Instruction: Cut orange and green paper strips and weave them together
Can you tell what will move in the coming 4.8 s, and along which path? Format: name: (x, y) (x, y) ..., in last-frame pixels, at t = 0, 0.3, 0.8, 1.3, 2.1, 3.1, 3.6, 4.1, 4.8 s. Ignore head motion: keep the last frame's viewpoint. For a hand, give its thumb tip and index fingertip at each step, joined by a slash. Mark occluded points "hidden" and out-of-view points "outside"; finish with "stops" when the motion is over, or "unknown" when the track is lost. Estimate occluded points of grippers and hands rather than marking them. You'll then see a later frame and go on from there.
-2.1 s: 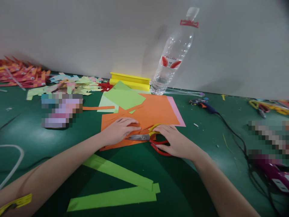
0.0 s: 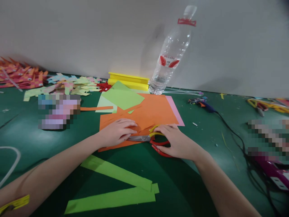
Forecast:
scissors with red and yellow handles: (151, 139) (153, 137) (154, 138) (152, 139) (153, 136) (153, 133) (152, 133) (152, 133) (151, 134)
right hand: (157, 146)/(153, 136) (159, 144)/(155, 133) (159, 145)/(156, 134) (158, 146)/(154, 136) (159, 143)/(155, 132) (160, 137)/(153, 126) (159, 136)/(153, 126) (159, 135)/(153, 127) (157, 140)/(151, 130)

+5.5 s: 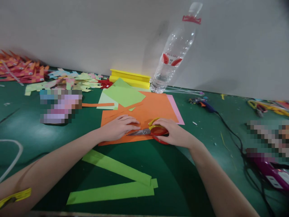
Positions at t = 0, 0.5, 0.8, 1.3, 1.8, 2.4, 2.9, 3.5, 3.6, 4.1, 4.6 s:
scissors with red and yellow handles: (150, 132) (149, 132) (148, 132) (146, 132) (145, 133) (142, 134) (140, 135) (138, 136) (138, 136) (133, 138) (133, 138)
left hand: (129, 129)/(139, 130) (128, 129)/(139, 131) (129, 130)/(140, 130) (129, 129)/(140, 130) (130, 131)/(140, 131) (130, 131)/(139, 131) (131, 129)/(140, 123) (131, 129)/(139, 121) (130, 129)/(138, 121) (130, 129)/(139, 123) (131, 129)/(138, 124)
right hand: (157, 137)/(151, 128) (156, 136)/(150, 128) (154, 138)/(149, 128) (153, 138)/(148, 129) (151, 139)/(147, 130) (148, 140)/(143, 131) (146, 141)/(142, 131) (145, 142)/(141, 131) (145, 142)/(141, 132) (140, 144)/(137, 133) (140, 144)/(136, 134)

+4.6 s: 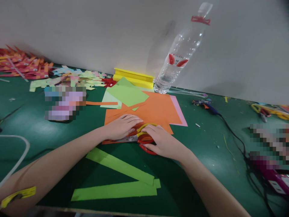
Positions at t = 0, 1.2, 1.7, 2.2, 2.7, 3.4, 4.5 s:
scissors with red and yellow handles: (138, 138) (174, 115) (178, 117) (178, 117) (178, 117) (178, 117) (174, 115)
long orange paper strip: hidden (136, 138) (136, 138) (138, 138) (137, 138) (148, 129) (136, 122)
left hand: (134, 129)/(142, 124) (135, 129)/(138, 123) (134, 125)/(137, 122) (138, 131)/(136, 128) (134, 125)/(132, 129) (142, 128)/(140, 129) (139, 123)/(134, 128)
right hand: (144, 144)/(140, 134) (176, 121)/(179, 114) (157, 135)/(150, 128) (157, 136)/(155, 136) (158, 136)/(153, 137) (155, 135)/(153, 133) (176, 119)/(177, 114)

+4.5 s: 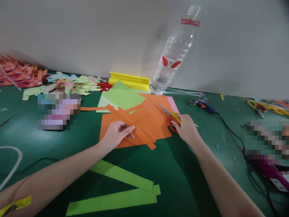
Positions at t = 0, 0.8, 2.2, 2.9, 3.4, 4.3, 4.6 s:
scissors with red and yellow handles: (171, 116) (154, 132) (153, 138) (153, 137) (152, 137) (159, 128) (157, 130)
long orange paper strip: (132, 127) (119, 119) (123, 133) (122, 132) (121, 130) (132, 127) (131, 130)
left hand: (135, 127)/(131, 132) (132, 127)/(133, 129) (138, 136)/(138, 134) (136, 136)/(137, 135) (136, 135)/(137, 135) (130, 122)/(130, 129) (131, 124)/(129, 130)
right hand: (173, 120)/(174, 115) (153, 144)/(155, 126) (154, 149)/(153, 131) (153, 149)/(153, 130) (154, 149)/(153, 130) (156, 138)/(159, 123) (155, 143)/(157, 124)

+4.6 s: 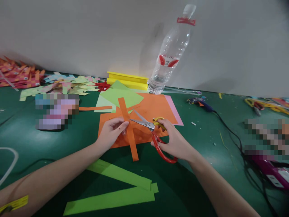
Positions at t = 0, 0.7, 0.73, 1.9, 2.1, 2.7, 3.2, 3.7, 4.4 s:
scissors with red and yellow handles: (154, 128) (150, 134) (150, 134) (148, 134) (148, 134) (153, 129) (148, 134) stops
long orange paper strip: (129, 129) (125, 130) (125, 130) (130, 134) (131, 135) (137, 134) (136, 136) stops
left hand: (128, 123)/(126, 129) (132, 134)/(132, 130) (132, 134)/(133, 130) (131, 134)/(130, 132) (132, 133)/(131, 132) (132, 126)/(131, 128) (132, 134)/(133, 131) (134, 133)/(132, 132) (133, 132)/(130, 132)
right hand: (152, 141)/(154, 123) (153, 147)/(150, 127) (153, 147)/(150, 127) (152, 145)/(149, 129) (151, 145)/(150, 129) (152, 142)/(153, 124) (153, 148)/(150, 129) stops

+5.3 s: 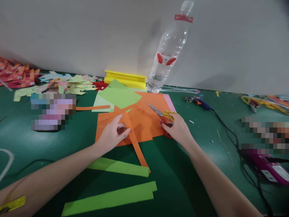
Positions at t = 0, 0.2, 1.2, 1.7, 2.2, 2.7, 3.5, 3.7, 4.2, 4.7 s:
long orange paper strip: (135, 143) (136, 148) (136, 148) (136, 148) (136, 149) (142, 149) stops
green paper strip: (116, 166) (115, 161) (109, 157) stops
short orange paper strip: hidden hidden hidden hidden hidden (125, 117) (118, 111) (118, 116) (121, 119) (111, 115)
left hand: (130, 129)/(126, 115) (126, 127)/(124, 110) (119, 122)/(118, 122) (117, 122)/(117, 118) (115, 120)/(116, 120) (115, 120)/(117, 121) (113, 110)/(112, 110) (115, 113)/(114, 111) (119, 118)/(119, 118) (114, 110)/(115, 106)
right hand: (163, 123)/(165, 115) (164, 121)/(167, 114) (163, 122)/(168, 115) (162, 122)/(164, 115) (140, 159)/(132, 139) (142, 155)/(137, 151) (143, 156)/(136, 150) stops

